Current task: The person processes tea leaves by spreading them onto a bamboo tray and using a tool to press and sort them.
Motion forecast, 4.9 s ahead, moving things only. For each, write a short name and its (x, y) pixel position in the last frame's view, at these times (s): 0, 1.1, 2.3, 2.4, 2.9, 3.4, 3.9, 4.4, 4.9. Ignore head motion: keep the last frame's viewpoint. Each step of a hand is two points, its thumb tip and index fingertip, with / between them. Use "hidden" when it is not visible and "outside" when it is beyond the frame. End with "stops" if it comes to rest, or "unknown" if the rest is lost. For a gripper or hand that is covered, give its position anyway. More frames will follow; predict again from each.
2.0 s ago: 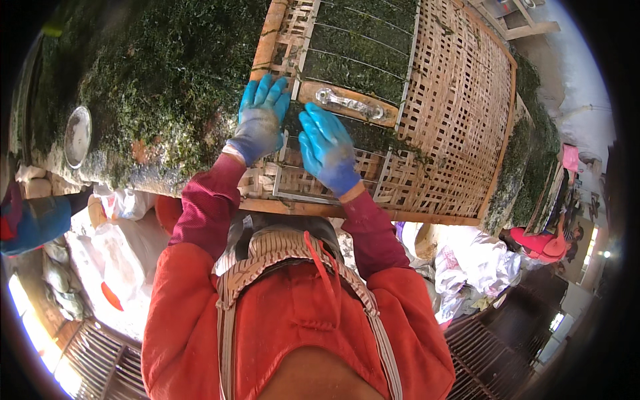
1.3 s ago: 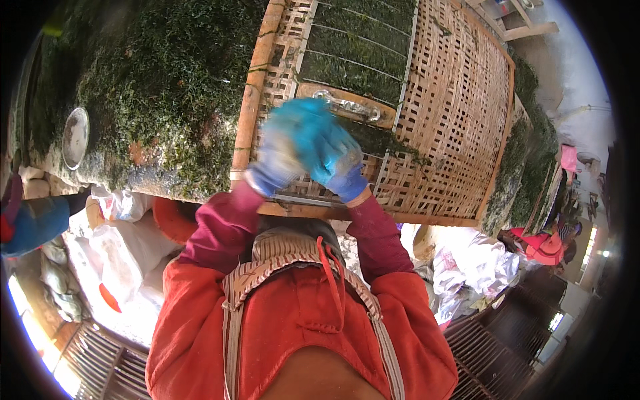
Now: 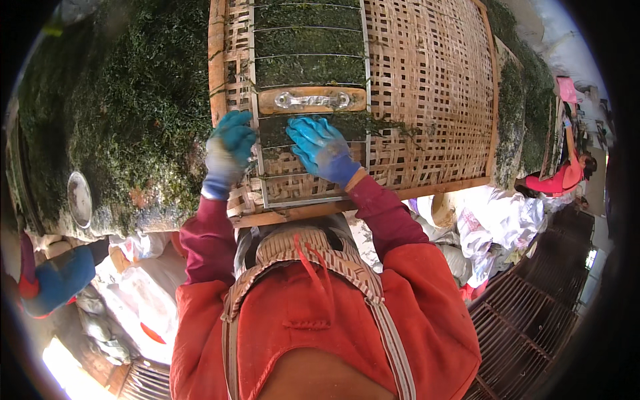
left hand: (251, 133)/(253, 123) (156, 161)/(155, 152) (335, 149)/(342, 130) (339, 153)/(345, 131) (339, 157)/(339, 136) (280, 151)/(272, 124) (238, 147)/(228, 125) (318, 149)/(327, 129) (300, 102)/(298, 88)
right hand: (297, 151)/(289, 131) (303, 146)/(293, 129) (358, 146)/(353, 125) (373, 140)/(372, 112) (367, 122)/(366, 108) (368, 121)/(388, 105) (328, 141)/(328, 107) (359, 132)/(357, 117) (354, 140)/(351, 127)

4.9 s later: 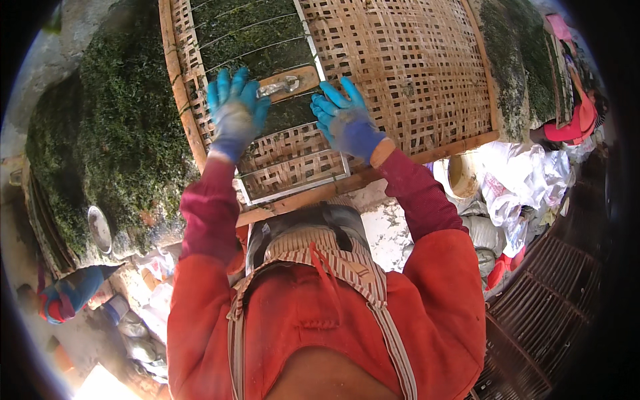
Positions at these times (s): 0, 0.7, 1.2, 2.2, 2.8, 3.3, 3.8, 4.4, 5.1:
wooden press block with metal handle: (274, 88) (273, 122) stops
bunch of green tea leaves: hidden hidden hidden (114, 123) (68, 87) (58, 55) (59, 65) (82, 82) (199, 186)
left hand: (257, 98)/(251, 86) (267, 123)/(261, 100) (154, 110)/(151, 104) (98, 130)/(86, 130) (151, 111)/(155, 111) (160, 136)/(162, 138) (150, 121)/(127, 105) (177, 162)/(194, 157) (183, 200)/(214, 181)
right hand: (323, 120)/(318, 108) (284, 85)/(279, 69) (297, 80)/(294, 70) (135, 119)/(136, 114) (53, 69)/(57, 77) unknown

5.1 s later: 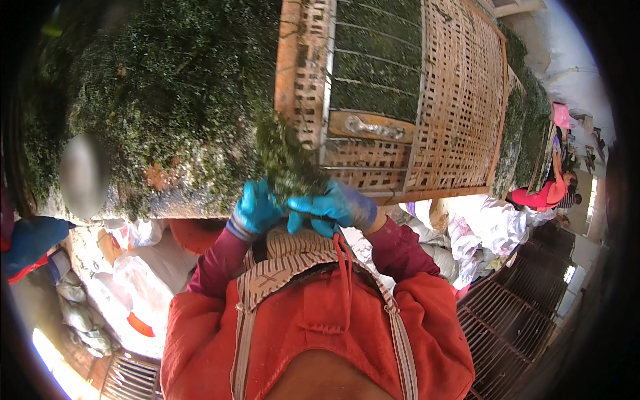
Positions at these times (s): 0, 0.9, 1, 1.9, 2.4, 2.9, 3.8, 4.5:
bunch of green tea leaves: (288, 165) (367, 148) (369, 148) (365, 148) (351, 149) (347, 149) (346, 152) (375, 151)
small clump of green tea leaves: hidden hidden hidden hidden (139, 132) (171, 148) hidden hidden
left hand: (261, 176)/(302, 164) (341, 140)/(331, 103) (339, 142)/(331, 106) (346, 169)/(349, 149) (152, 132)/(135, 129) (176, 154)/(170, 144) (335, 168)/(333, 144) (341, 148)/(342, 145)
right hand: (293, 202)/(283, 199) (417, 150)/(412, 136) (428, 147)/(425, 133) (387, 168)/(385, 151) (380, 169)/(377, 151) (375, 169)/(371, 152) (356, 173)/(354, 156) (320, 171)/(317, 156)

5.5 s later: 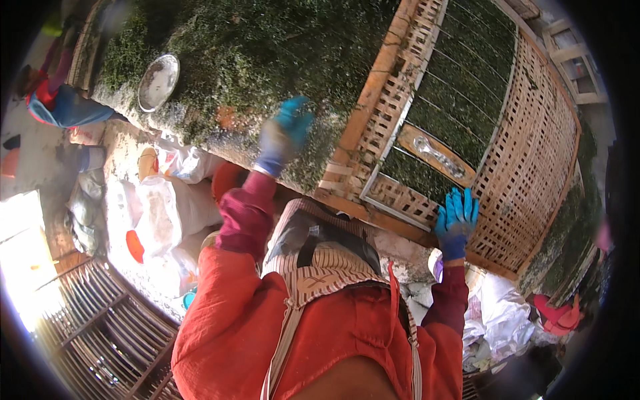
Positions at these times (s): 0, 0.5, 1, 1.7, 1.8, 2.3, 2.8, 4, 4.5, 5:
wooden press block with metal handle: (437, 156) (437, 156) (437, 156) (437, 156) (437, 156) (437, 156) (437, 156) (435, 148) (427, 181) (421, 168)
left hand: (312, 120)/(305, 101) (252, 62)/(248, 53) (334, 98)/(336, 82) (422, 204)/(438, 190) (423, 211)/(439, 195) (436, 217)/(444, 199) (384, 184)/(396, 160) (424, 136)/(414, 138) (422, 184)/(434, 166) (311, 38)/(313, 21)
right hand: (443, 208)/(449, 196) (433, 203)/(440, 191) (457, 206)/(460, 202) (440, 207)/(445, 194) (450, 211)/(461, 191) (453, 192)/(456, 178) (413, 192)/(429, 176) (482, 211)/(487, 200) (449, 163)/(454, 148) (456, 168)/(458, 155)

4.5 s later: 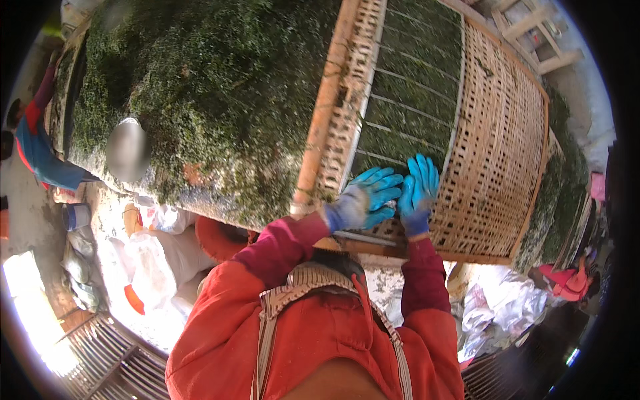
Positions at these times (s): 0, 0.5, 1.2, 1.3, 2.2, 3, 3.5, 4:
bunch of green tea leaves: hidden (235, 53) (203, 30) (186, 30) outside (200, 43) outside outside
left hand: (385, 206)/(393, 185) (257, 79)/(255, 61) (225, 58)/(227, 30) (208, 46)/(213, 17) (247, 109)/(253, 92) (211, 65)/(194, 56) (258, 92)/(257, 95) (246, 137)/(261, 101)
right hand: (408, 178)/(411, 162) (417, 182)/(417, 167) (253, 108)/(280, 55) (231, 85)/(241, 49) outside (234, 30)/(236, 40) outside (264, 47)/(254, 39)

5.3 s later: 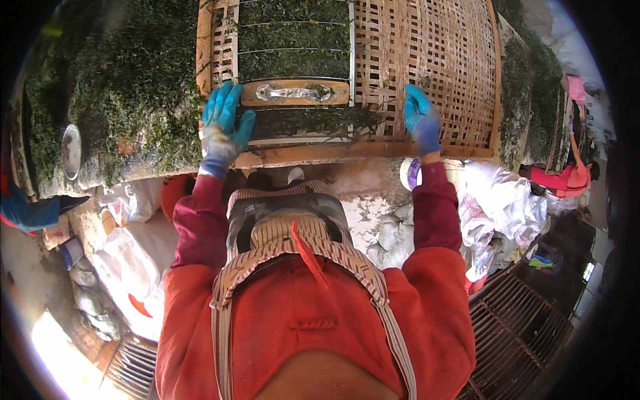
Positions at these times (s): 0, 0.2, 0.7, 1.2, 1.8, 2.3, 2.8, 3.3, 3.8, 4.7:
bunch of green tea leaves: (295, 122) (277, 123) (258, 119) (264, 123) (257, 127) (295, 137) (295, 124) (288, 122) (261, 128) (337, 126)
small clump of green tea leaves: hidden hidden hidden (137, 106) (72, 138) (250, 97) hidden hidden hidden hidden
left hand: (259, 120)/(244, 85) (274, 144)/(282, 119) (124, 103)/(101, 106) (129, 113)/(134, 103) (59, 139)/(57, 124) (217, 87)/(234, 68) (276, 141)/(283, 118) (268, 144)/(270, 120) (228, 107)/(230, 84) (313, 122)/(314, 121)
right hand: (395, 101)/(394, 86) (322, 140)/(313, 124) (321, 145)/(318, 130) (328, 150)/(320, 134) (316, 142)/(307, 125) (357, 127)/(360, 111) (308, 143)/(310, 126) (316, 143)/(316, 125) (280, 139)/(278, 121) (258, 150)/(257, 139)

